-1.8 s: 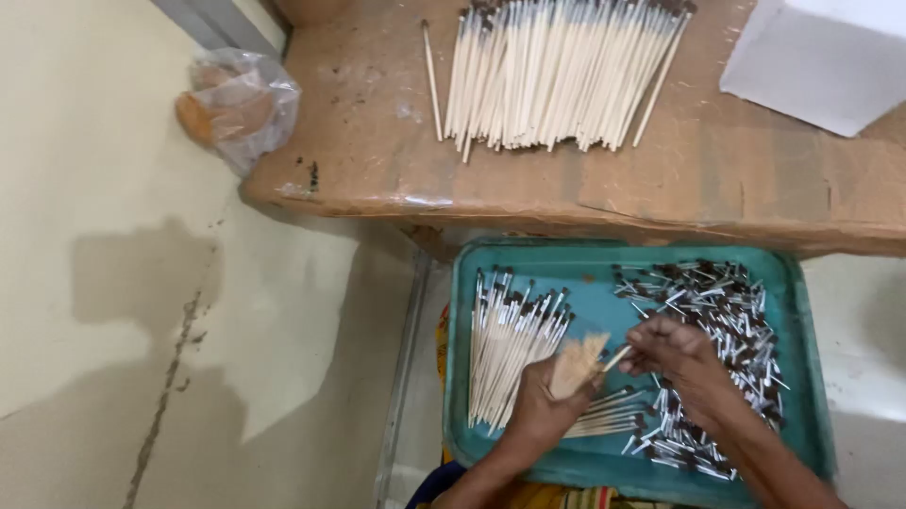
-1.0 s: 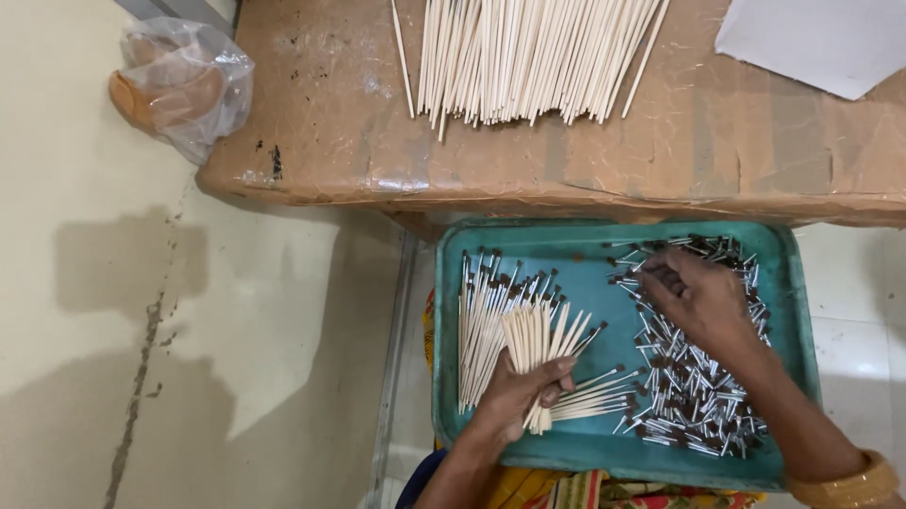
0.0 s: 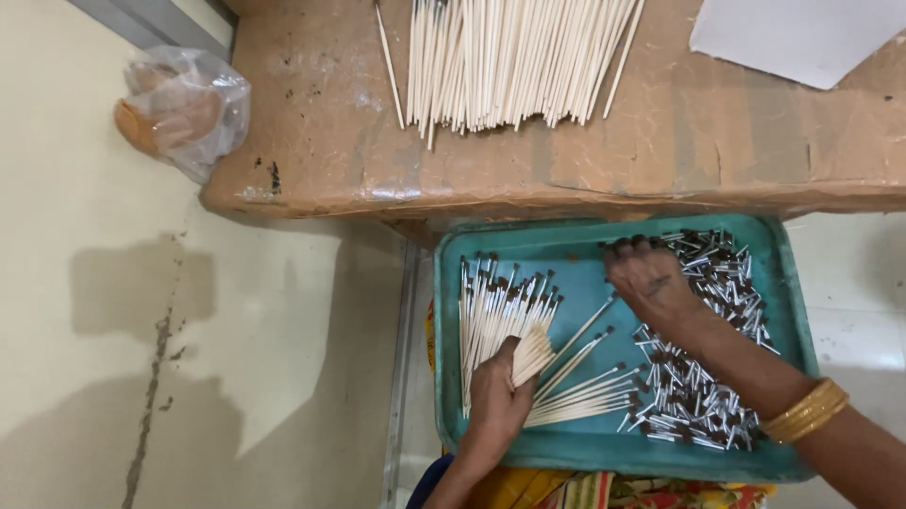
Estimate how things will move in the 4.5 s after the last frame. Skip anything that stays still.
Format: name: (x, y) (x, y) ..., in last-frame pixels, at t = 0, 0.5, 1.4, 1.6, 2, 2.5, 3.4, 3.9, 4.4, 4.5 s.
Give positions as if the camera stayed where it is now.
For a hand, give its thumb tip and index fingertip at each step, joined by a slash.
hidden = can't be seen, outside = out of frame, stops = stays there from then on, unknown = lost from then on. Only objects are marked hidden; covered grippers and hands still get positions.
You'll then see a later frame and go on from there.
bundle of wooden sticks: (529, 358) (544, 362) (514, 362) (529, 356) (543, 354) (508, 353) (532, 357) (547, 372) stops
wooden-handled paintbrush: hidden (584, 349) (562, 326) (562, 326) hidden hidden hidden hidden hidden hidden
wooden-handled paintbrush: hidden hidden hidden (566, 344) (582, 351) (555, 324) hidden hidden hidden hidden
wooden-handled paintbrush: hidden hidden hidden hidden hidden hidden (572, 346) (582, 371) stops
left hand: (532, 374)/(527, 342) (575, 356)/(580, 351) (537, 358)/(539, 369) (554, 359)/(558, 353) (572, 369)/(570, 369) (498, 368)/(495, 344) (567, 357)/(569, 347) (573, 370)/(581, 374) (573, 368)/(580, 365) (573, 372)/(581, 367)
right hand: (616, 278)/(611, 263) (632, 297)/(628, 299) (604, 269)/(604, 262) (605, 294)/(602, 296) (607, 315)/(609, 323) (549, 359)/(534, 359) (621, 298)/(609, 300) (611, 335)/(607, 340) (633, 316)/(628, 321) (629, 321)/(626, 327)

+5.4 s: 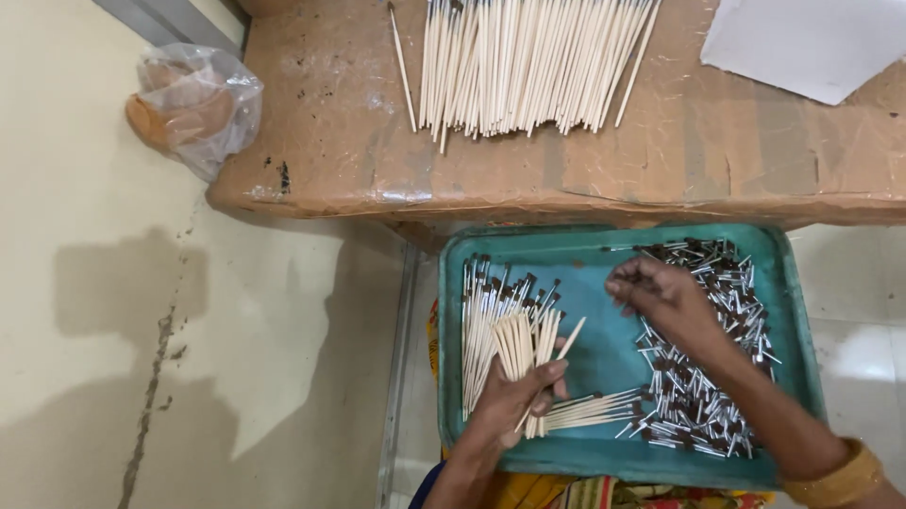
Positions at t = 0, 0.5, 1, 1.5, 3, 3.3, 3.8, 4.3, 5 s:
bundle of wooden sticks: (527, 368) (542, 367) (521, 374) (535, 360) (543, 364) (550, 366) (532, 376) (532, 367) (571, 387)
wooden-handled paintbrush: (558, 361) (585, 359) (570, 369) (570, 369) hidden hidden hidden hidden hidden
wooden-handled paintbrush: hidden hidden hidden hidden (575, 362) (595, 363) (570, 367) hidden hidden
wooden-handled paintbrush: hidden hidden hidden hidden hidden hidden hidden (562, 359) (587, 361)
left hand: (559, 365)/(562, 347) (571, 365)/(577, 357) (543, 384)/(538, 376) (567, 360)/(573, 347) (578, 366)/(573, 358) (585, 367)/(583, 354) (538, 387)/(541, 375) (567, 366)/(567, 349) (564, 398)/(576, 368)
right hand: (615, 288)/(613, 286) (631, 306)/(632, 315) (613, 277)/(614, 265) (618, 300)/(611, 303) (637, 295)/(630, 295) (652, 309)/(646, 316) (634, 330)/(629, 304) (635, 285)/(633, 277) (611, 329)/(612, 339)

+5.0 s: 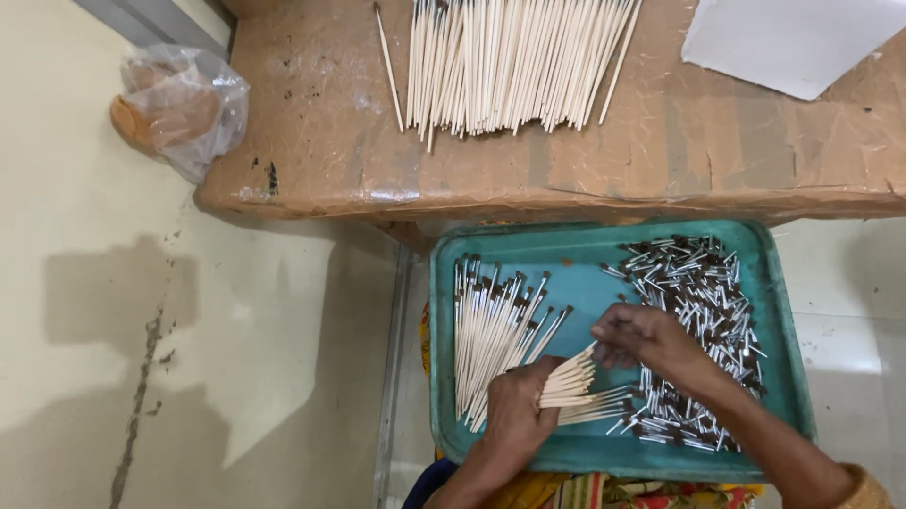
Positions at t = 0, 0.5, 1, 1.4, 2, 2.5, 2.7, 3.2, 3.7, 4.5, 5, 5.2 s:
bundle of wooden sticks: (562, 385) (514, 362) (540, 367) (543, 367) (549, 375) (516, 365) (530, 370) (568, 388) (516, 369) (579, 378) (561, 378) (534, 362)
wooden-handled paintbrush: (578, 358) (554, 359) hidden hidden hidden hidden hidden hidden hidden hidden hidden hidden
wooden-handled paintbrush: hidden hidden (577, 364) (579, 365) (567, 346) (573, 372) (573, 372) hidden hidden hidden hidden hidden
wooden-handled paintbrush: hidden hidden hidden hidden hidden (549, 362) (570, 361) (579, 351) (589, 365) hidden hidden hidden
wooden-handled paintbrush: hidden hidden hidden hidden hidden hidden hidden hidden hidden (596, 349) (574, 344) hidden
left hand: (555, 395)/(566, 365) (535, 366)/(545, 366) (578, 370)/(576, 356) (571, 376)/(573, 371) (531, 392)/(536, 357) (549, 359)/(554, 346) (560, 364)/(570, 354) (551, 401)/(564, 360) (535, 372)/(542, 371) (575, 389)/(586, 363) (530, 398)/(543, 373) (539, 384)/(534, 351)
right hand: (601, 325)/(602, 335) (623, 272)/(622, 263) (628, 304)/(620, 308) (607, 324)/(605, 329) (598, 313)/(601, 306) (603, 295)/(601, 296) (622, 300)/(619, 304) (599, 324)/(603, 335) (644, 271)/(637, 258) (616, 319)/(621, 327) (635, 277)/(629, 267) (636, 275)/(632, 262)

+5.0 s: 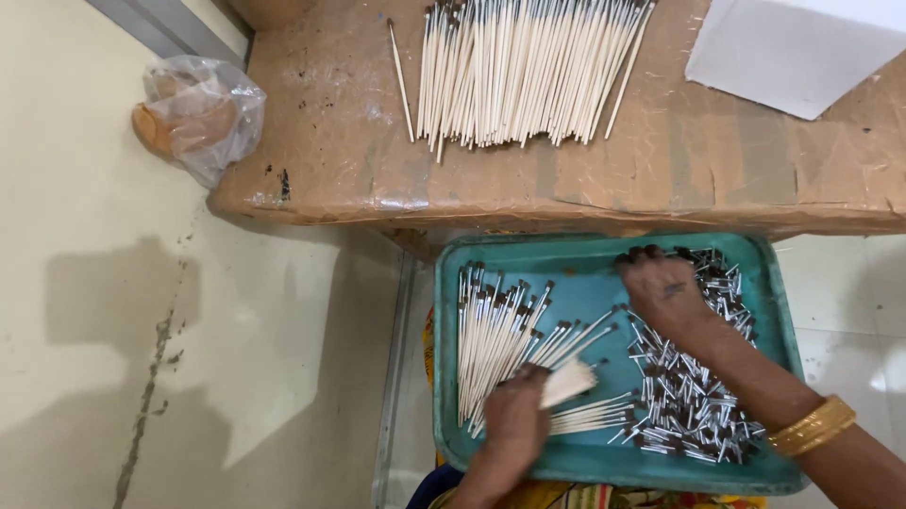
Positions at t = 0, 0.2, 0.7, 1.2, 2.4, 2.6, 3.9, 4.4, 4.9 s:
bundle of wooden sticks: (563, 383) (538, 366) (546, 372) (570, 399) (546, 364) (576, 391) (548, 370) (549, 376) (544, 369)
wooden-handled paintbrush: hidden hidden hidden hidden hidden hidden (592, 365) (569, 357) hidden
left hand: (533, 402)/(546, 378) (542, 388)/(538, 354) (580, 372)/(590, 361) (557, 402)/(569, 373) (582, 380)/(580, 376) (563, 397)/(567, 375) (586, 371)/(585, 363) (538, 386)/(541, 375) (575, 365)/(588, 356)
right hand: (638, 286)/(632, 276) (639, 282)/(635, 269) (647, 314)/(645, 318) (603, 339)/(602, 349) (618, 330)/(620, 337) (608, 337)/(609, 348) (641, 317)/(638, 327) (643, 293)/(633, 271) (630, 296)/(627, 300)

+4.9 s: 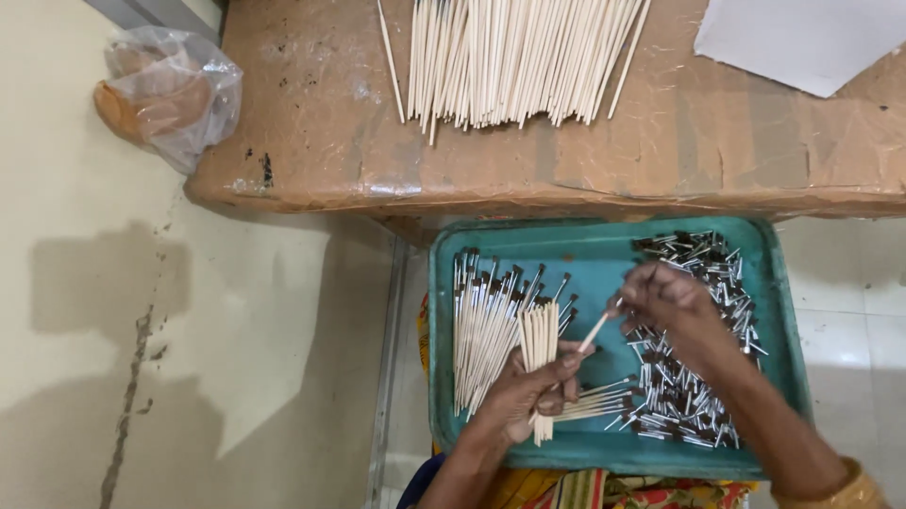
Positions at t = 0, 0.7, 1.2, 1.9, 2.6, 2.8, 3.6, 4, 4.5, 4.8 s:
bundle of wooden sticks: (541, 365) (565, 374) (549, 376) (552, 373) (563, 373) (590, 384) (551, 374) (566, 366) (508, 364) (525, 364)
wooden-handled paintbrush: (580, 351) (590, 356) (579, 325) hidden hidden hidden hidden hidden hidden hidden
wooden-handled paintbrush: hidden hidden hidden (586, 370) (609, 368) (611, 355) hidden hidden hidden hidden
wooden-handled paintbrush: hidden hidden hidden hidden hidden hidden (591, 362) (599, 359) (556, 360) hidden
left hand: (574, 361)/(586, 351) (568, 384)/(575, 366) (526, 394)/(541, 361) (587, 370)/(586, 364) (605, 374)/(605, 366) (598, 390)/(600, 369) (581, 366)/(593, 356) (591, 376)/(595, 357) (523, 375)/(529, 366) (558, 361)/(555, 359)
right hand: (630, 290)/(627, 294) (610, 329)/(613, 337) (655, 275)/(638, 263) (673, 285)/(671, 274) (656, 319)/(659, 328) (637, 324)/(645, 331) (649, 301)/(639, 303) (630, 321)/(629, 330) (618, 266)/(612, 252) (614, 280)/(614, 275)

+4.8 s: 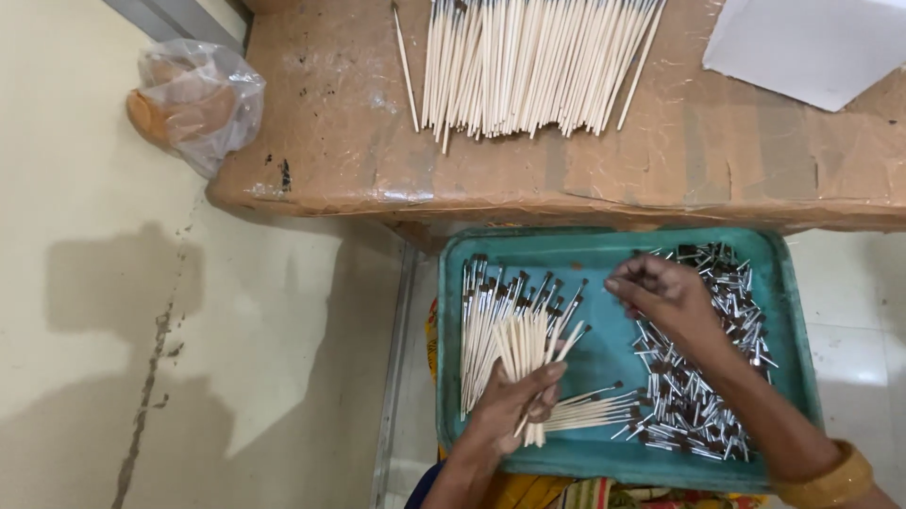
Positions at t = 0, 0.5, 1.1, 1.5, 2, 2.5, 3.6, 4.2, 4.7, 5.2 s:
bundle of wooden sticks: (527, 372) (551, 361) (518, 371) (561, 376) (576, 399) (523, 369) (588, 393) (529, 368) (567, 384) (560, 390)
wooden-handled paintbrush: (556, 362) (593, 359) (572, 385) hidden hidden hidden hidden hidden hidden hidden
wooden-handled paintbrush: hidden hidden hidden (599, 373) (589, 368) (573, 391) hidden hidden hidden hidden
wooden-handled paintbrush: hidden hidden hidden hidden hidden hidden (598, 371) (575, 390) hidden hidden
left hand: (559, 369)/(557, 367) (589, 374)/(592, 363) (533, 384)/(540, 378) (592, 376)/(600, 369) (567, 405)/(578, 380) (542, 380)/(516, 347) (573, 405)/(584, 380) (548, 379)/(553, 372) (596, 384)/(605, 376) (594, 392)/(602, 381)
right hand: (614, 290)/(615, 285) (622, 326)/(620, 333) (658, 274)/(655, 263) (653, 318)/(649, 323) (615, 336)/(615, 347) (656, 280)/(651, 265) (622, 338)/(625, 354) (646, 286)/(640, 273) (650, 329)/(649, 337) (660, 332)/(659, 339)

